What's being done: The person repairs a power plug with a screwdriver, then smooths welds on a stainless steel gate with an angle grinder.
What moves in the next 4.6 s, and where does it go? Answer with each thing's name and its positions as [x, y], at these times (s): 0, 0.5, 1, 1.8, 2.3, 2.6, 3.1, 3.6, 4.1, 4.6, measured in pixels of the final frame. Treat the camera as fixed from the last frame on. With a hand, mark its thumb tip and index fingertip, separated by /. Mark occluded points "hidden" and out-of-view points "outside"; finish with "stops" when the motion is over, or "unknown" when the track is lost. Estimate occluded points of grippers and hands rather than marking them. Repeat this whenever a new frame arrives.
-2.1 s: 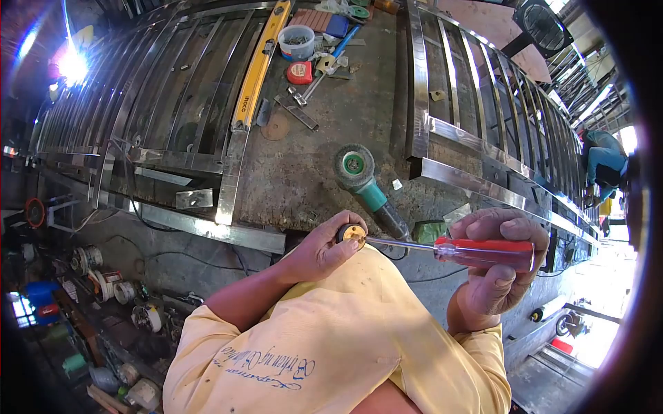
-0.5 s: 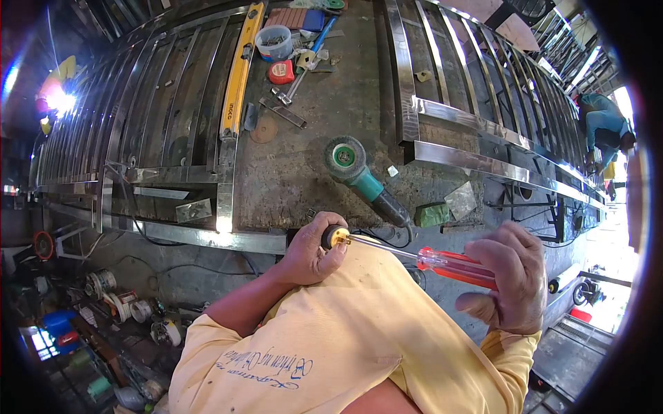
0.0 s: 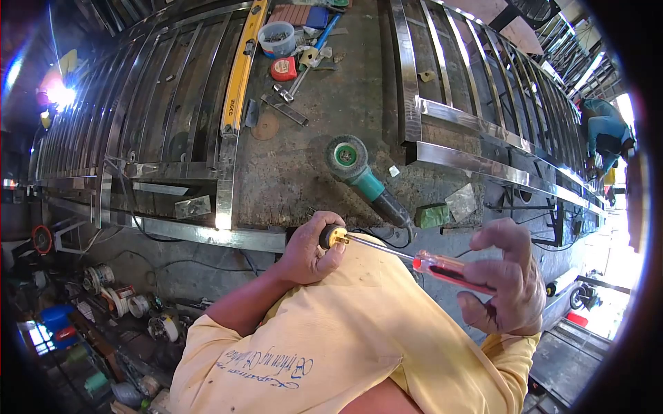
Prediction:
black and yellow power plug: [334, 237] [333, 236] [332, 238] [334, 237] [327, 233] [330, 224] [330, 226] [362, 229] [360, 268] [294, 196]
red-handled screwdriver: [425, 263] [422, 265] [423, 260] [428, 254] [410, 253] [412, 241] [412, 249] [429, 269] [400, 179] [372, 154]
left hand: [340, 246]/[340, 224] [337, 245]/[340, 223] [339, 245]/[337, 223] [342, 244]/[339, 223] [333, 239]/[331, 219] [337, 234]/[334, 213] [336, 235]/[333, 216] [369, 239]/[367, 216] [372, 283]/[367, 252] [315, 206]/[300, 182]
right hand: [446, 308]/[467, 271] [444, 301]/[461, 283] [445, 293]/[459, 264] [461, 275]/[461, 253] [430, 274]/[433, 258] [432, 265]/[436, 241] [428, 271]/[438, 248] [447, 284]/[446, 279] [405, 207]/[410, 201] [382, 175]/[385, 167]

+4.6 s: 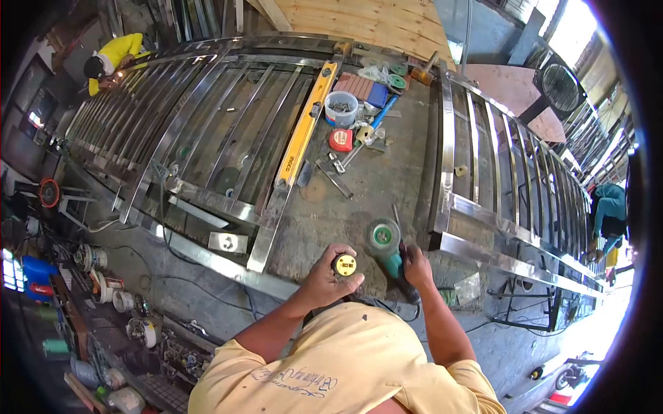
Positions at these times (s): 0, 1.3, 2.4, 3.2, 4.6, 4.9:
black and yellow power plug: [344, 265] [343, 212] [344, 216] [350, 246] [365, 268] [366, 237]
left hand: [360, 277]/[351, 255] [352, 215]/[342, 203] [351, 219]/[342, 207] [358, 257]/[353, 238] [369, 279]/[367, 260] [375, 248]/[372, 228]
right hand: [407, 256]/[410, 250] [332, 101]/[332, 102] [352, 123]/[348, 117] [352, 247]/[364, 246] [363, 274]/[379, 269] [368, 235]/[376, 240]

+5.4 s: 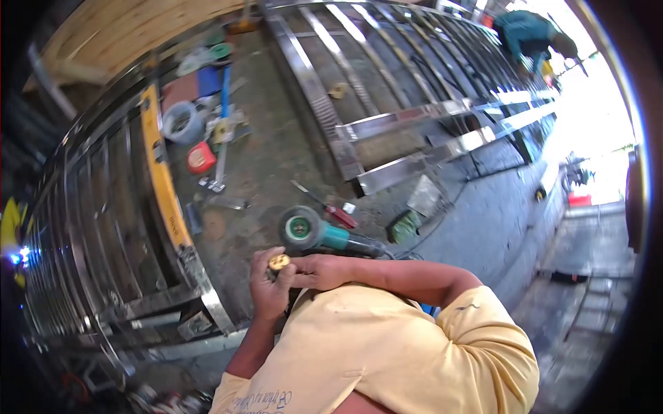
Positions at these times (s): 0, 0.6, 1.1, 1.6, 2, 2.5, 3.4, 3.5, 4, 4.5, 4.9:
black and yellow power plug: [278, 264] [433, 224] [548, 234] [580, 263] [583, 209] [565, 170] [527, 134] [528, 133] [533, 143] [537, 153] [535, 154]
green angle grinder: [331, 237] [331, 237] [313, 234] [404, 256] [515, 215] [539, 143] [545, 133] [544, 131] [546, 123] [546, 125] [541, 128]
left hand: [292, 267]/[280, 250] [330, 243]/[331, 251] [316, 219]/[312, 224] [398, 251]/[391, 238] [506, 223]/[501, 211] [534, 146]/[529, 152] [549, 136]/[536, 129] [549, 135]/[536, 128] [550, 125]/[539, 125] [550, 126]/[540, 127] [546, 130]/[534, 128]
right hand: [288, 284]/[278, 274] [446, 229]/[433, 236] [544, 236]/[537, 234] [581, 266]/[571, 261] [584, 218]/[583, 216] [564, 174]/[567, 175] [527, 130]/[528, 139] [527, 130]/[529, 139] [534, 146]/[534, 144] [536, 149]/[535, 153] [535, 151]/[534, 156]

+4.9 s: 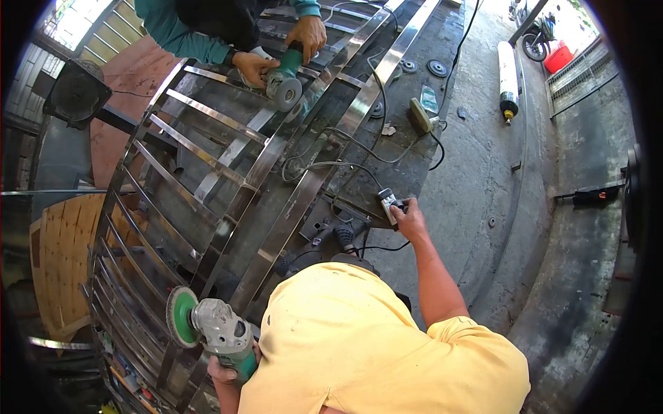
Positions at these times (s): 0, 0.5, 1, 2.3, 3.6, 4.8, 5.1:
green angle grinder: [234, 350] [240, 357] [240, 354] [310, 246] [221, 369] [222, 400] [240, 404]
green polishing compound block: outside outside outside outside outside [208, 401] [215, 406]
left hand: [230, 370]/[237, 337] [235, 376]/[238, 341] [243, 379]/[243, 343] [335, 300]/[319, 270] [214, 407]/[215, 408] [200, 407]/[197, 395] [201, 407]/[197, 392]
right hand: [394, 206]/[403, 205] [397, 205]/[405, 211] [383, 199]/[396, 197] [332, 232]/[297, 214] [217, 386]/[193, 337] [235, 413]/[212, 384] outside/[226, 385]

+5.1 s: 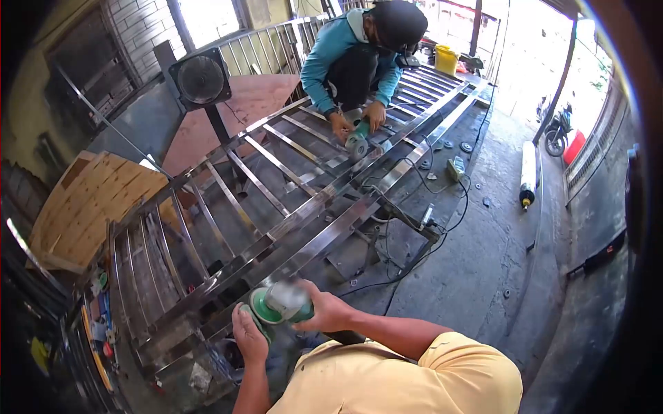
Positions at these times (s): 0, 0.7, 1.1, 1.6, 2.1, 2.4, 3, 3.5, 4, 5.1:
green angle grinder: [300, 308] [257, 261] [205, 283] [234, 257] [177, 311] [210, 291] [177, 309] [287, 229] [288, 222] [212, 285]
green polishing compound block: [255, 322] [181, 382] [176, 388] [179, 388] [178, 386] [178, 387] [179, 388] [176, 387] [176, 389] [160, 384]
left hand: [243, 309]/[243, 299] [180, 378]/[169, 381] [177, 383]/[165, 385] [177, 383]/[164, 384] [177, 382]/[164, 384] [177, 382]/[165, 384] [178, 383]/[164, 384] [177, 382]/[163, 384] [178, 382]/[166, 385] [154, 381]/[145, 381]
right hand: [297, 325]/[299, 280] [249, 272]/[260, 238] [206, 294]/[204, 263] [231, 268]/[237, 238] [175, 323]/[183, 295] [198, 300]/[221, 274] [175, 322]/[185, 294] [272, 236]/[302, 215] [276, 229]/[303, 210] [204, 297]/[218, 267]

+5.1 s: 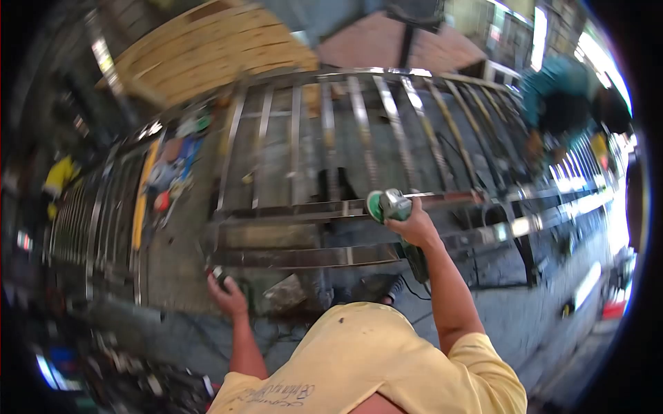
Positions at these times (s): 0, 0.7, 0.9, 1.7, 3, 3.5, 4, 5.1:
green angle grinder: [400, 215] [288, 210] [255, 209] [286, 212] [320, 220] [384, 218] [268, 217] [338, 216]
green polishing compound block: [220, 277] [237, 295] stops
left hand: [225, 279]/[210, 273] [286, 210]/[326, 206] [253, 207]/[286, 196] [292, 212]/[322, 206] [328, 225]/[355, 222] [389, 224]/[412, 235] [274, 220]/[301, 213] [349, 220]/[369, 235]
right hand: [386, 223]/[413, 198] [289, 225]/[292, 187] [262, 211]/[253, 186] [282, 228]/[281, 195] [322, 234]/[326, 199] [377, 230]/[399, 199] [281, 226]/[281, 199] [349, 226]/[361, 203]

